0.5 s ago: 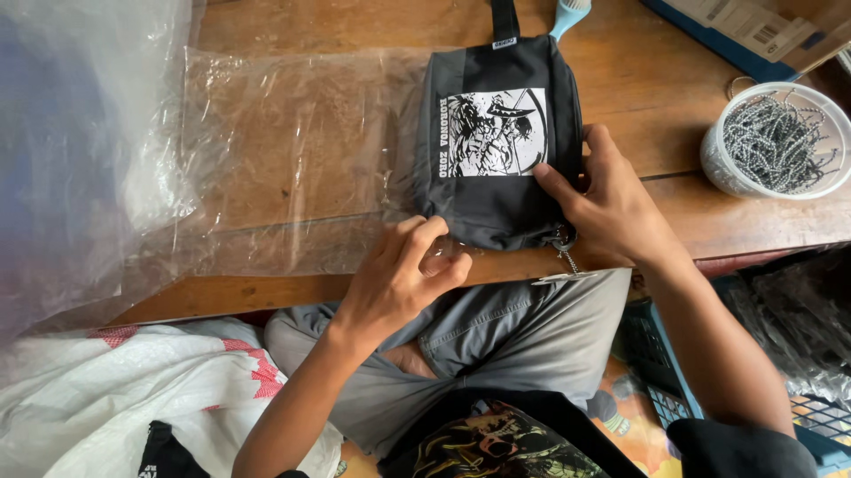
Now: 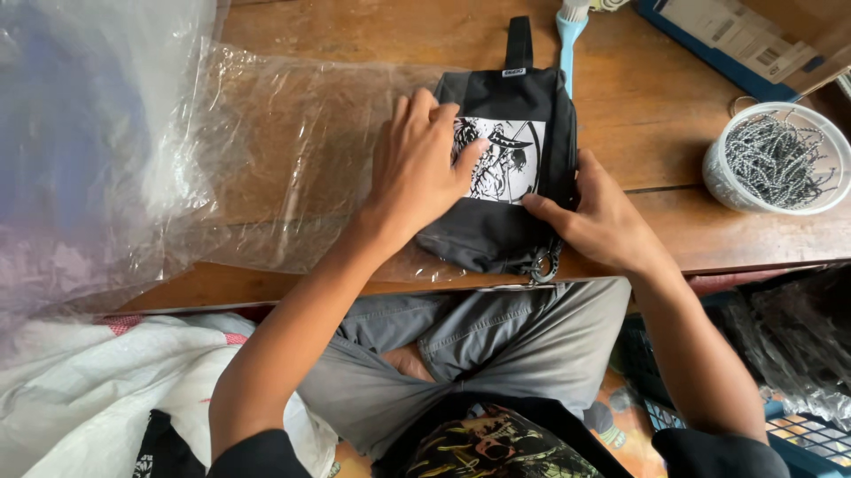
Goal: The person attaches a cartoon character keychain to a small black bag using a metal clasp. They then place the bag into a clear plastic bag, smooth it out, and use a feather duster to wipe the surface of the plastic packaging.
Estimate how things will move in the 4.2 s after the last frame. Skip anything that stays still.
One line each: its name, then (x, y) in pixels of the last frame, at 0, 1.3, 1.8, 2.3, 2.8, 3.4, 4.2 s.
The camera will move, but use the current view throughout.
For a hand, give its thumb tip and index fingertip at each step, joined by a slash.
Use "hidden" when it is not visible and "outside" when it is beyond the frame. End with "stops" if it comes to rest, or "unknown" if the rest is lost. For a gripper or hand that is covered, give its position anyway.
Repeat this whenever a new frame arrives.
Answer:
black pouch with printed patch: (500, 167) (523, 153) (498, 149) (472, 163) (459, 160) (457, 148) (441, 144)
clear plastic bag: (312, 166) (341, 113) (335, 105) (335, 93) (343, 76) (347, 67) (348, 54)
cartoon skull keychain tag: (543, 285) (512, 288) (509, 287) (476, 286) (454, 289) (436, 288) (413, 298)
light blue brush: (569, 40) (569, 40) (569, 40) (569, 40) (573, 36) (591, 36) (591, 36)
left hand: (478, 147)/(451, 118) (513, 164)/(476, 114) (450, 167)/(458, 161) (421, 194)/(415, 173) (380, 174)/(394, 171) (374, 166)/(389, 170) (368, 188)/(381, 177)
right hand: (527, 194)/(554, 178) (533, 192)/(574, 187) (516, 188)/(549, 172) (582, 149)/(580, 107) (527, 169)/(509, 70) (529, 180)/(525, 89) (492, 203)/(477, 138)

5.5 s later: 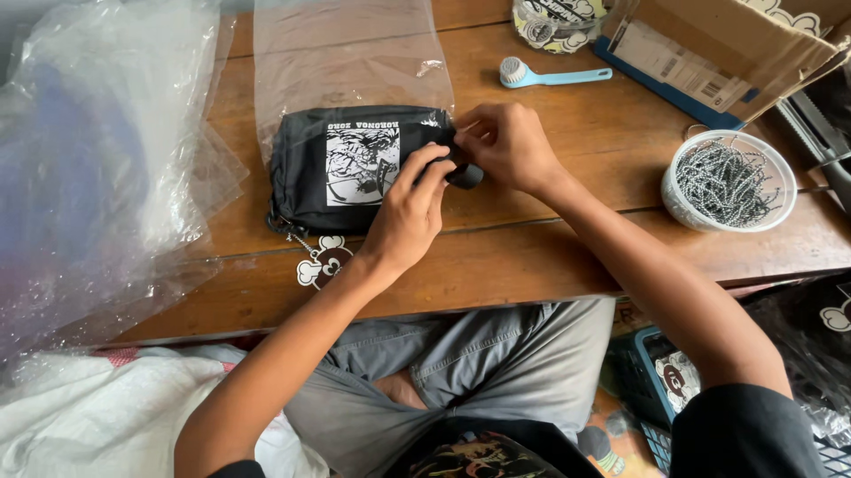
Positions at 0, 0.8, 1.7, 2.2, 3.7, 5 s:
black pouch with printed patch: (362, 167) (352, 133) (358, 132) (370, 127) (382, 90) (376, 83)
clear plastic bag: (351, 66) (384, 45) (392, 44) (380, 48) (365, 53) (346, 48)
cartoon skull keychain tag: (326, 266) (308, 240) (305, 230) (304, 231) (325, 201) (324, 182)
left hand: (442, 178)/(452, 171) (431, 143)/(444, 139) (285, 112)/(274, 97) (288, 112)/(290, 114) (314, 150)/(302, 115) (290, 134)/(294, 141)
right hand: (460, 140)/(460, 125) (449, 142)/(445, 133) (419, 187)/(453, 101) (449, 147)/(461, 102) (415, 141)/(344, 106) (398, 139)/(340, 88)

